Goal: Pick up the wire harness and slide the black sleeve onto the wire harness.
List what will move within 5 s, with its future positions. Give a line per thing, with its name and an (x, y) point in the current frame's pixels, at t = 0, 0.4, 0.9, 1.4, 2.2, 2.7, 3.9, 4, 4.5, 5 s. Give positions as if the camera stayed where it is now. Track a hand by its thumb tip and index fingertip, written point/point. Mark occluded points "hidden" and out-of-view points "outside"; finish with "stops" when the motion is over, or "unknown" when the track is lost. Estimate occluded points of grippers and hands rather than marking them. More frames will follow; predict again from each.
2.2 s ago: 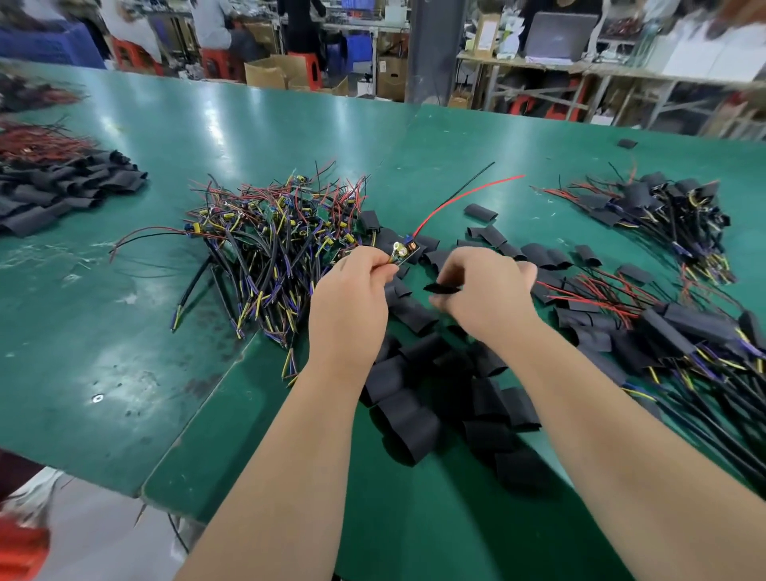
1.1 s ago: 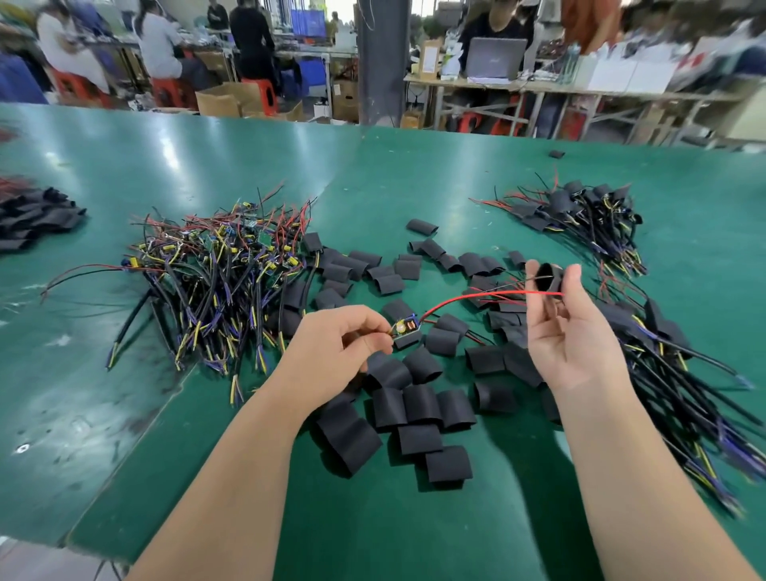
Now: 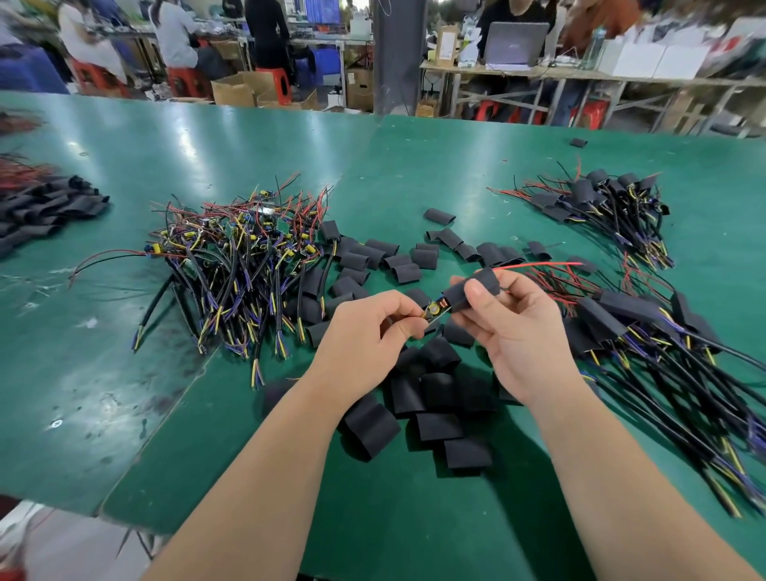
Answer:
wire harness with small circuit board: (437, 308) (436, 305) (630, 229) (620, 258) (607, 298) stops
black sleeve: (472, 290) (440, 303) (630, 226) (620, 255) (605, 294) stops
wire harness with small circuit board: hidden hidden (254, 252) (375, 210) (444, 300) (400, 286) (393, 279) (394, 282) (402, 288) (407, 287)
black sleeve: hidden hidden hidden hidden hidden hidden (449, 341) (450, 344) (574, 263) (539, 261)
left hand: (420, 320)/(426, 326) (413, 314)/(412, 312) (285, 295)/(271, 287) (302, 263)/(308, 258) (412, 311)/(418, 291) (371, 284)/(374, 273) (363, 281)/(367, 268) (363, 282)/(370, 270) (370, 283)/(380, 273) (374, 284)/(379, 273)
right hand: (467, 289)/(478, 283) (431, 305)/(443, 281) (623, 238)/(615, 217) (531, 289)/(516, 273) (441, 311)/(446, 287) (387, 245)/(369, 219) (442, 366)/(425, 328) (440, 369)/(430, 322) (595, 254)/(580, 251) (558, 256)/(537, 239)

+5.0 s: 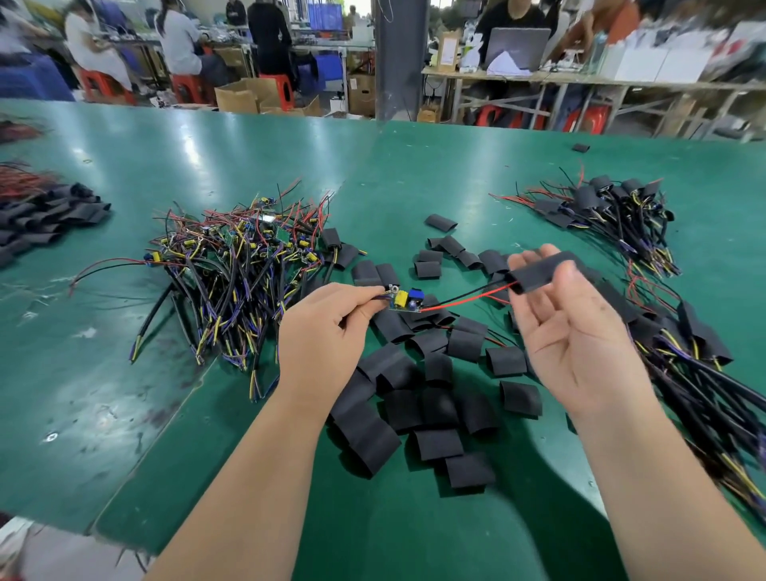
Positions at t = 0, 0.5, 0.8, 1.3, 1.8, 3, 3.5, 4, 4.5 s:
wire harness with small circuit board: (407, 298) (428, 303) (427, 306) (448, 311) (514, 270) (625, 327) stops
black sleeve: (542, 272) (476, 294) (468, 303) (455, 310) (520, 268) (622, 325) stops
wire harness with small circuit board: hidden hidden hidden hidden hidden (496, 272) (449, 302) (440, 303) (369, 274)
left hand: (374, 295)/(379, 283) (403, 307)/(405, 301) (402, 308)/(409, 301) (417, 315)/(417, 307) (379, 283)/(370, 284) (313, 263)/(344, 283) (434, 309)/(429, 299) (412, 300)/(409, 299) (349, 281)/(354, 283)
right hand: (562, 268)/(541, 250) (480, 303)/(489, 288) (472, 313)/(477, 292) (462, 307)/(458, 304) (507, 275)/(514, 268) (487, 302)/(486, 248) (456, 295)/(445, 286) (457, 288)/(445, 299) (423, 306)/(408, 300)

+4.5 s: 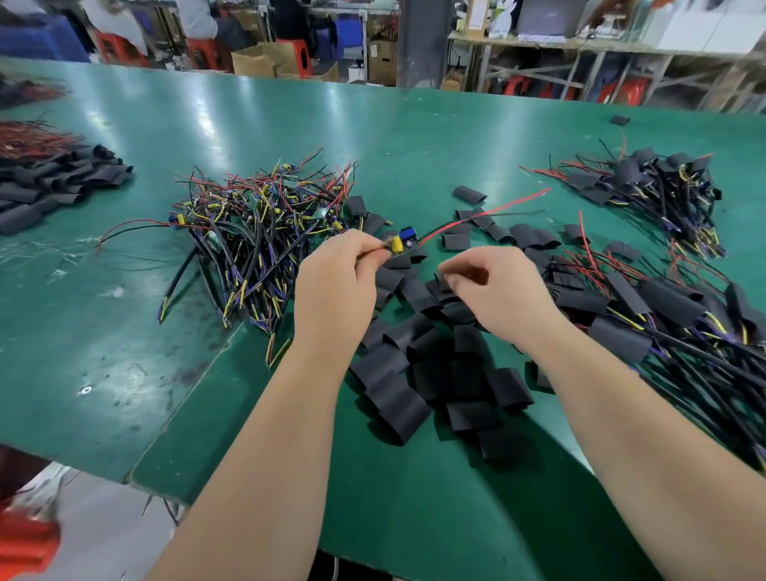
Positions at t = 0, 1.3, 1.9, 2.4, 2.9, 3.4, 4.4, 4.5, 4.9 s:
wire harness with small circuit board: (401, 241) (411, 248) (430, 261) (457, 283) (513, 256) (682, 253) (660, 281) stops
black sleeve: (444, 287) (586, 233) (545, 248) (495, 273) (521, 253) (682, 248) (660, 276) stops
wire harness with small circuit board: hidden hidden hidden hidden hidden (272, 225) (480, 274) (478, 277) (412, 248)
left hand: (379, 247)/(384, 250) (384, 256)/(395, 251) (403, 266)/(411, 268) (433, 286)/(440, 283) (413, 251)/(424, 247) (300, 261)/(287, 254) (445, 279)/(453, 270) (448, 284)/(454, 265) (376, 250)/(385, 249)
right hand: (454, 276)/(438, 271) (609, 243)/(570, 245) (533, 267)/(537, 235) (477, 296)/(486, 264) (509, 265)/(508, 247) (653, 272)/(652, 283) (470, 266)/(478, 280) (472, 264)/(476, 286) (450, 317)/(448, 313)

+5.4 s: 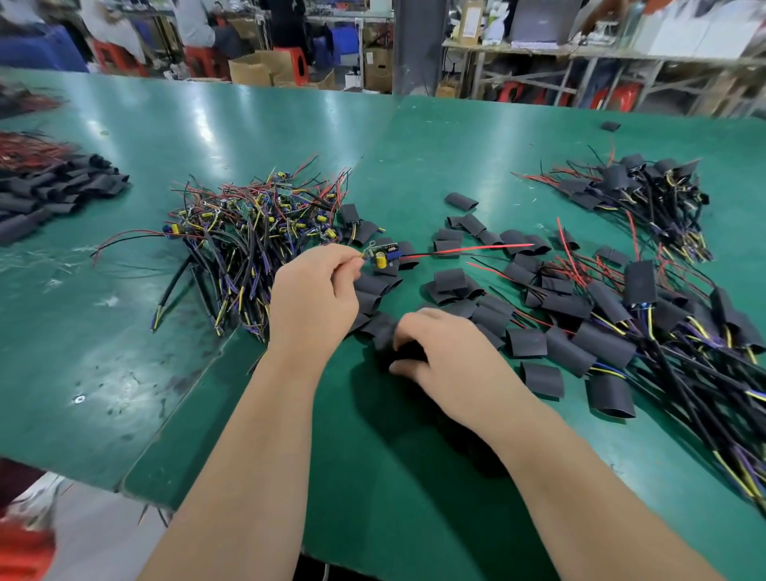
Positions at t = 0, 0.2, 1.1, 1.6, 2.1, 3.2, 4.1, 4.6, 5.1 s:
wire harness with small circuit board: (385, 255) (379, 248) (377, 244) (391, 254) (433, 274) (451, 284) (462, 284) (635, 229) (625, 262)
black sleeve: (407, 352) (424, 347) (546, 249) (570, 234) (499, 261) (485, 277) (466, 282) (635, 223) (623, 257)
wire harness with small circuit board: hidden hidden hidden hidden hidden hidden hidden (281, 244) (307, 226)
left hand: (350, 258)/(359, 258) (342, 250)/(351, 250) (339, 247)/(349, 245) (353, 256)/(363, 255) (399, 275)/(407, 279) (422, 285)/(435, 306) (427, 292)/(431, 292) (311, 283)/(304, 283) (293, 250)/(299, 250)
right hand: (387, 360)/(395, 341) (405, 358)/(407, 318) (560, 242)/(546, 238) (593, 240)/(560, 226) (497, 271)/(505, 235) (486, 286)/(480, 265) (457, 281)/(460, 262) (632, 239)/(624, 216) (543, 280)/(528, 265)

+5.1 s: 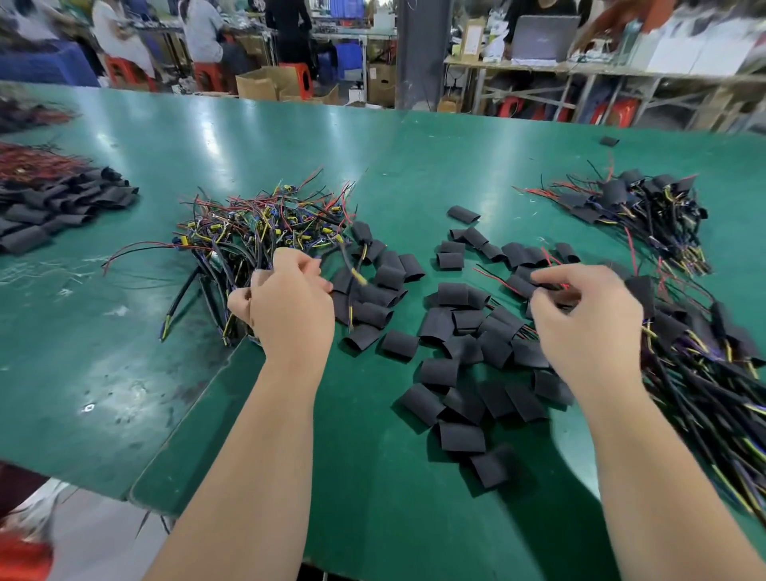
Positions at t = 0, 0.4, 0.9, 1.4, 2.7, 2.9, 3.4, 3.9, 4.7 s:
wire harness with small circuit board: (623, 277) (617, 299) stops
black sleeve: (621, 272) (613, 295) stops
wire harness with small circuit board: (314, 240) (372, 280) (467, 253) (393, 274) (469, 293) (450, 291) (418, 284) (413, 279) (421, 280)
black sleeve: hidden hidden hidden hidden hidden hidden (433, 324) (429, 317) (423, 304)
wire harness with small circuit board: (347, 258) (369, 253) (358, 253) stops
left hand: (299, 263)/(305, 263) (406, 302)/(407, 323) (359, 298)/(363, 300) (391, 249)/(414, 263) (437, 303)/(437, 291) (422, 304)/(424, 287) (390, 287)/(394, 301) (384, 283)/(394, 290) (382, 300)/(396, 301)
right hand: (544, 293)/(529, 279) (448, 347)/(427, 289) (474, 311)/(484, 288) (405, 366)/(405, 328) (493, 281)/(488, 286) (472, 282)/(463, 281) (423, 330)/(449, 309) (449, 312)/(432, 304) (447, 304)/(439, 291)

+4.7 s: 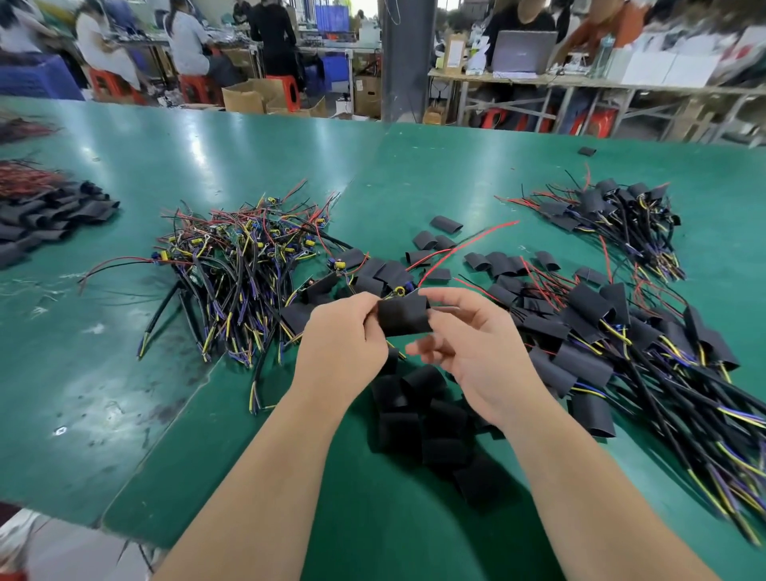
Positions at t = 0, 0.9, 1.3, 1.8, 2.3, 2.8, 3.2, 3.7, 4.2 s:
wire harness with small circuit board: (402, 291) (412, 309) (412, 297) (421, 306) (425, 306) (446, 309) (440, 299) (440, 306) (457, 306)
black sleeve: (403, 315) (405, 319) (598, 271) (586, 261) (593, 270) (492, 286) (487, 292) (472, 300) (469, 302)
left hand: (363, 312)/(377, 312) (382, 335)/(402, 341) (383, 306)/(394, 318) (392, 315)/(398, 328) (393, 314)/(403, 325) (412, 318)/(427, 334) (411, 308)/(417, 322) (410, 309)/(404, 322) (416, 308)/(419, 319)
right hand: (427, 315)/(418, 302) (377, 336)/(387, 313) (638, 258)/(603, 270) (638, 249)/(581, 255) (636, 256)/(595, 265) (505, 276)/(498, 257) (483, 281)/(486, 278) (468, 291)/(465, 287) (464, 295)/(460, 294)

